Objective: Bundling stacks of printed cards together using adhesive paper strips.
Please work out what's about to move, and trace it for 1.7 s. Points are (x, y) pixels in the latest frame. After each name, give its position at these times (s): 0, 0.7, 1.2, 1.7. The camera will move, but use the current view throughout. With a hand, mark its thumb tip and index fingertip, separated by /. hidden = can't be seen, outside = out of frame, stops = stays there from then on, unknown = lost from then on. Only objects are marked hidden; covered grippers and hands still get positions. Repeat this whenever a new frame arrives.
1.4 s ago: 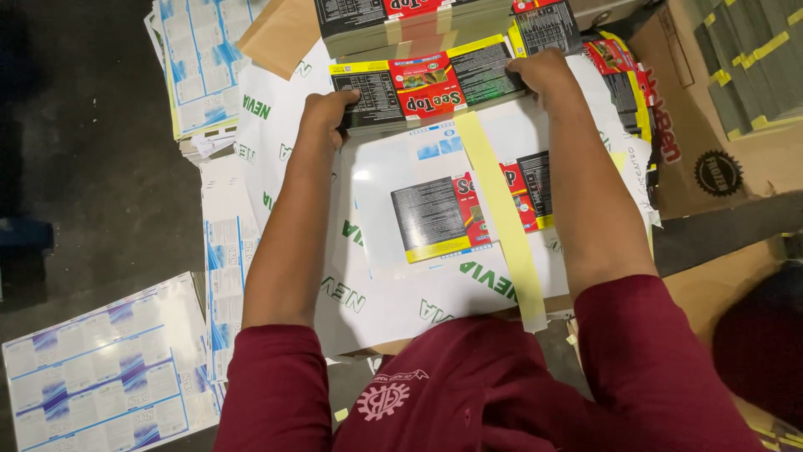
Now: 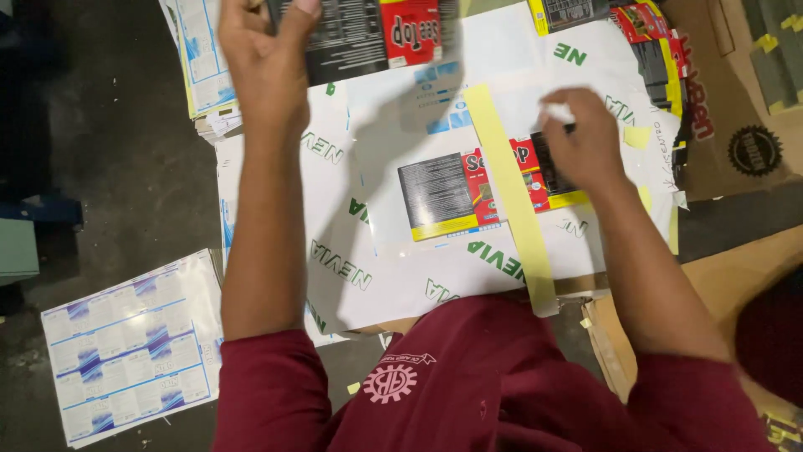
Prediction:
stack of red, black and yellow See Top cards: (395, 28) (312, 134) (441, 210) (518, 163)
left hand: (311, 2)/outside (176, 209)/(149, 172) (317, 238)/(297, 204) (421, 193)/(404, 169)
right hand: (544, 117)/(547, 103) (499, 191)/(504, 148) (661, 174)/(574, 161) (612, 167)/(630, 125)

